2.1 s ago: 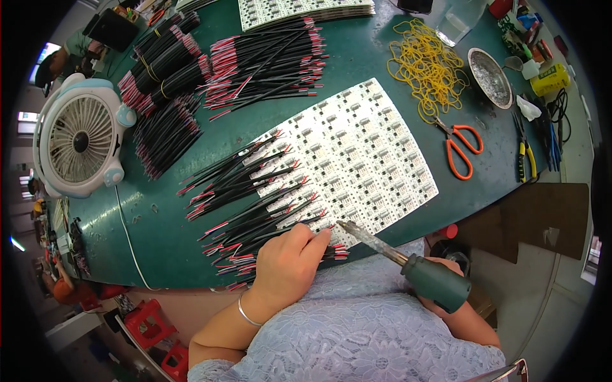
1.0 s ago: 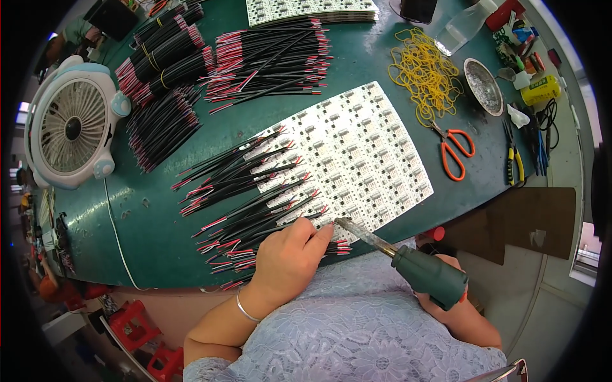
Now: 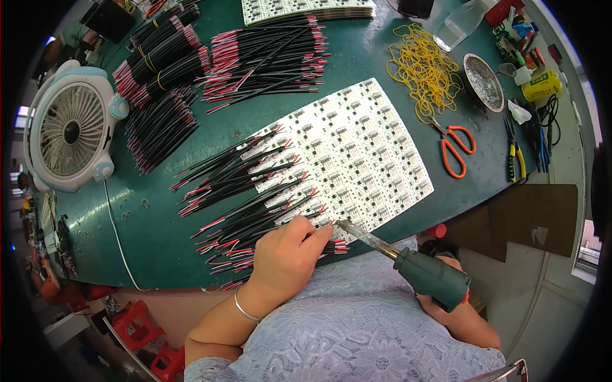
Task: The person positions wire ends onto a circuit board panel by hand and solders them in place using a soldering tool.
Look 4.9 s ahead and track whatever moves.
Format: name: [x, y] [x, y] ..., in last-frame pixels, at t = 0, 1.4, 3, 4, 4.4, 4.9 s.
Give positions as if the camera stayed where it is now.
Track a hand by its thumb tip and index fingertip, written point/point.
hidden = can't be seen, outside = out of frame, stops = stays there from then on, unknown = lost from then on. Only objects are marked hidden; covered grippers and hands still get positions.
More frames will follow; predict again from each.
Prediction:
green soldering gun: [419, 271] [454, 267] [433, 278] [427, 278] [422, 276] [422, 276]
bunch of black wires with red and white tips: [289, 251] [280, 273] hidden [297, 260] stops
left hand: [315, 243]/[326, 233] [310, 267]/[318, 249] unknown
right hand: [414, 295]/[413, 280] [443, 291]/[431, 266] [422, 292]/[418, 283] [419, 295]/[414, 287] stops

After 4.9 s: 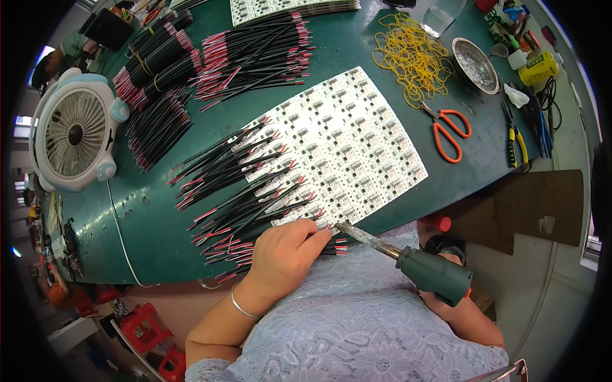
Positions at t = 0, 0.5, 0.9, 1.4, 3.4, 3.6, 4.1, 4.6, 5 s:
green soldering gun: [421, 267] [439, 265] [425, 269] [482, 221] [434, 123] [438, 126] [433, 123] [434, 128] [455, 89]
bunch of black wires with purple tips: hidden hidden hidden hidden hidden hidden [159, 123] [120, 178] [151, 124]
right hand: [416, 291]/[413, 277] [425, 286]/[422, 276] [416, 288]/[413, 276] [476, 255]/[459, 218] [442, 136]/[421, 124] [438, 136]/[418, 124] [437, 136]/[416, 124] [437, 144]/[416, 132] [468, 116]/[433, 99]

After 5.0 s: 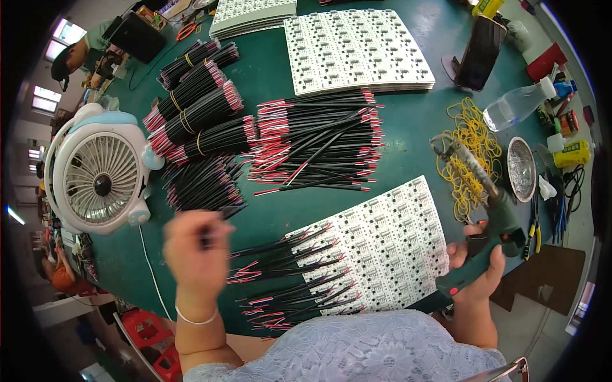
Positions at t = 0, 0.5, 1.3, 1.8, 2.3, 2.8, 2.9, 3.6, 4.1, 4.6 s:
green soldering gun: [498, 218] [438, 264] [418, 267] [435, 263] [420, 271] [412, 273] [411, 273] [539, 243] [431, 277] [419, 281]
bunch of black wires with purple tips: [208, 229] [288, 245] [289, 246] [291, 242] [289, 237] [291, 240] [291, 240] [284, 264] [294, 261] [294, 259]
left hand: [209, 225]/[203, 212] [309, 240]/[324, 226] [311, 242]/[322, 224] [313, 239]/[319, 228] [315, 236]/[325, 226] [316, 241]/[325, 228] [316, 241]/[325, 228] [311, 250]/[318, 237] [324, 252]/[334, 239] [322, 253]/[333, 240]
right hand: [499, 248]/[477, 219] [423, 286]/[417, 271] [408, 289]/[409, 267] [418, 290]/[417, 277] [416, 288]/[412, 270] [407, 291]/[404, 280] [407, 290]/[404, 280] [536, 270]/[553, 230] [419, 301]/[417, 280] [414, 297]/[411, 284]

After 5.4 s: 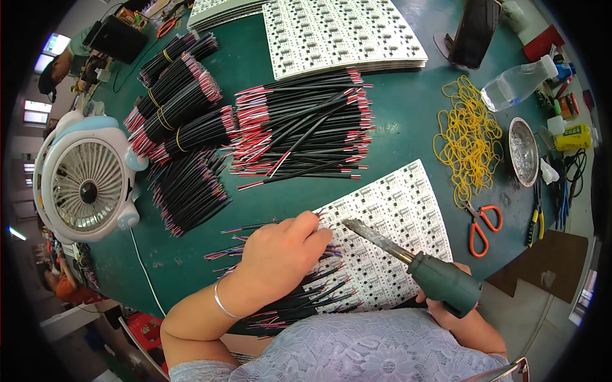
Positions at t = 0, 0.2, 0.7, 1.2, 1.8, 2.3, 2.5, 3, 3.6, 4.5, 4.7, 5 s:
green soldering gun: [432, 275] [424, 275] [416, 281] [460, 268] [457, 266] [449, 277] [439, 281] [425, 283] [435, 288] [449, 281] [451, 278] [449, 287]
bunch of black wires with purple tips: [283, 252] [284, 253] [287, 252] [275, 268] [189, 238] [286, 270] [291, 268] [295, 266] [294, 268] [297, 268] [296, 270] [298, 276]
left hand: [312, 245]/[323, 235] [314, 247]/[325, 236] [313, 251]/[323, 236] [317, 256]/[317, 240] [170, 228]/[162, 203] [309, 265]/[325, 249] [316, 262]/[330, 247] [322, 263]/[334, 247] [320, 261]/[330, 245] [321, 266]/[328, 250] [327, 266]/[343, 251] [329, 270]/[345, 251]
right hand: [419, 298]/[423, 274] [421, 295]/[419, 276] [417, 298]/[409, 285] [448, 297]/[436, 260] [448, 297]/[436, 255] [434, 301]/[428, 276] [424, 304]/[420, 289] [417, 304]/[414, 288] [421, 302]/[419, 293] [424, 306]/[425, 284] [431, 302]/[432, 276] [431, 305]/[429, 290]

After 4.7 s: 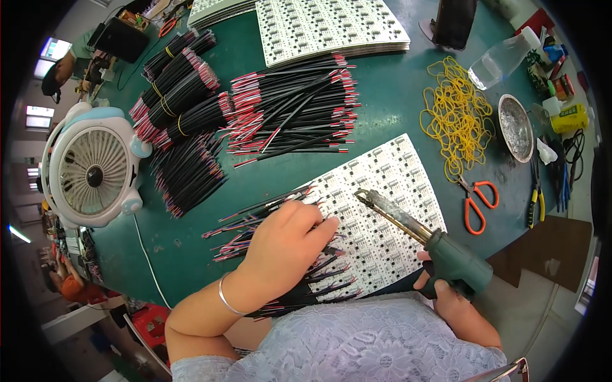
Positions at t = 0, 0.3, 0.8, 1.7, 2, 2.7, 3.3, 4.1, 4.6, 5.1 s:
green soldering gun: [447, 256] [447, 265] [425, 276] [432, 278] [425, 278] [454, 270] [432, 285] [436, 294] [419, 295] [461, 278]
bunch of black wires with purple tips: [287, 244] [290, 251] [292, 255] [292, 251] [292, 252] [291, 263] [302, 262] [303, 267] [303, 267] [298, 270]
left hand: [318, 240]/[333, 223] [320, 246]/[335, 224] [320, 255]/[331, 234] [317, 250]/[330, 234] [317, 250]/[332, 236] [320, 258]/[333, 242] [328, 263]/[337, 247] stops
right hand: [428, 281]/[429, 253] [429, 284]/[425, 269] [418, 291]/[415, 278] [421, 295]/[419, 284] [418, 294]/[415, 284] [435, 291]/[433, 269] [420, 305]/[418, 286] [420, 304]/[417, 294] [417, 311]/[413, 301] [451, 307]/[444, 266]

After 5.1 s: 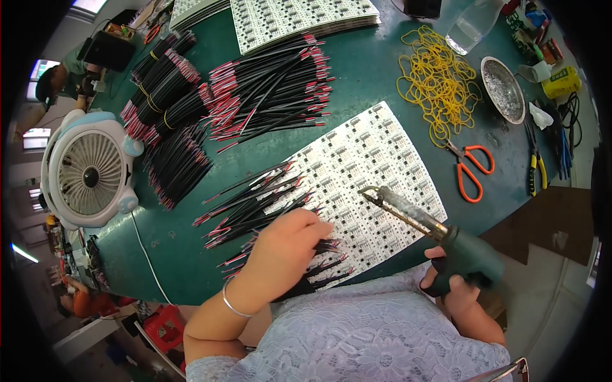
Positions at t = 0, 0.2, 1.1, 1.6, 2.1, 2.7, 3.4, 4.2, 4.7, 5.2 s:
green soldering gun: [461, 250] [462, 250] [422, 264] [440, 260] [547, 161] [436, 280] [426, 280] [429, 283] [448, 287] [451, 281]
bunch of black wires with purple tips: [285, 248] [273, 252] [289, 250] [291, 249] [292, 256] [297, 269] [297, 262] stops
left hand: [317, 242]/[324, 226] [305, 244]/[306, 230] [318, 245]/[328, 228] [319, 242]/[328, 227] [311, 253]/[321, 235] [317, 259]/[333, 243] [319, 255]/[335, 242] [318, 254]/[336, 241] [316, 255]/[334, 243] [318, 257]/[329, 237]
right hand: [452, 281]/[442, 238] [457, 278]/[443, 237] [417, 286]/[413, 267] [426, 285]/[424, 261] [543, 190]/[541, 172] [423, 292]/[415, 282] [411, 291]/[412, 284] [417, 297]/[415, 288] [420, 299]/[422, 284] [431, 304]/[436, 272]

